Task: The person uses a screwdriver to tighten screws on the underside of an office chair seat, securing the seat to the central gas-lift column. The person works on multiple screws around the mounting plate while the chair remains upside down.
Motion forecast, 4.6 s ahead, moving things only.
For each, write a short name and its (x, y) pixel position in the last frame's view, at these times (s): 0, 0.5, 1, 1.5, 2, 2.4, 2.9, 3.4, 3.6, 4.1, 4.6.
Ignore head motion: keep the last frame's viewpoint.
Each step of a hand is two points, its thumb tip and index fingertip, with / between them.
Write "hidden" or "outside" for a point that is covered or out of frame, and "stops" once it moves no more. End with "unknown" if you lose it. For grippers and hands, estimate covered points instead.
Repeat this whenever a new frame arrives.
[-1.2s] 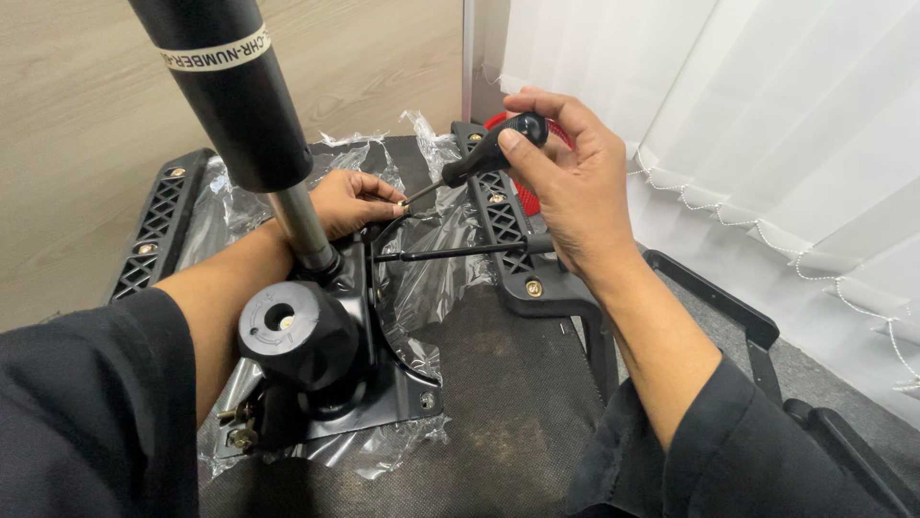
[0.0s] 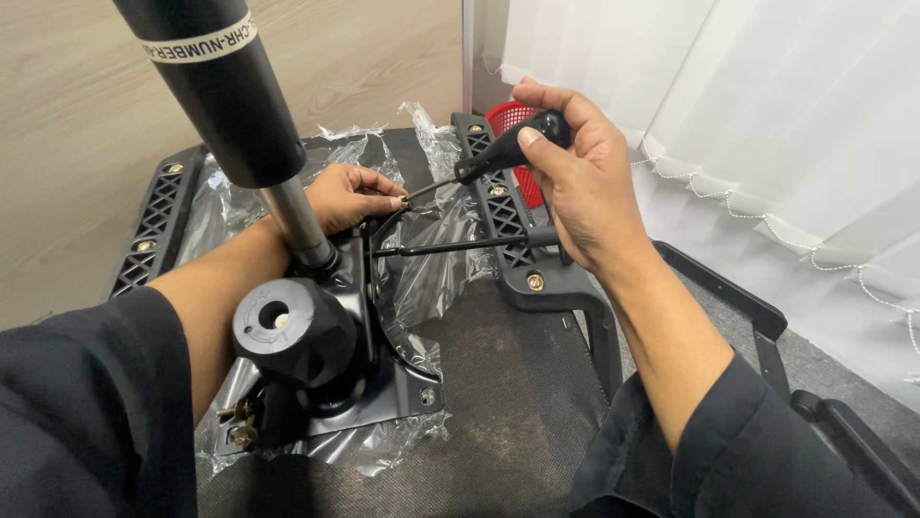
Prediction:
black-handled screwdriver: (489, 160) (479, 160) (479, 149) (472, 154) (474, 154) (476, 166) (499, 176) (502, 186) (501, 186) (510, 186) (519, 200)
right hand: (521, 133)/(518, 94) (505, 134)/(531, 99) (517, 131)/(532, 80) (498, 133)/(521, 75) (508, 128)/(521, 90) (522, 143)/(537, 103) (565, 131)/(571, 116) (565, 142)/(572, 132) (568, 142)/(573, 132) (599, 142)/(596, 146) (610, 163)/(604, 166)

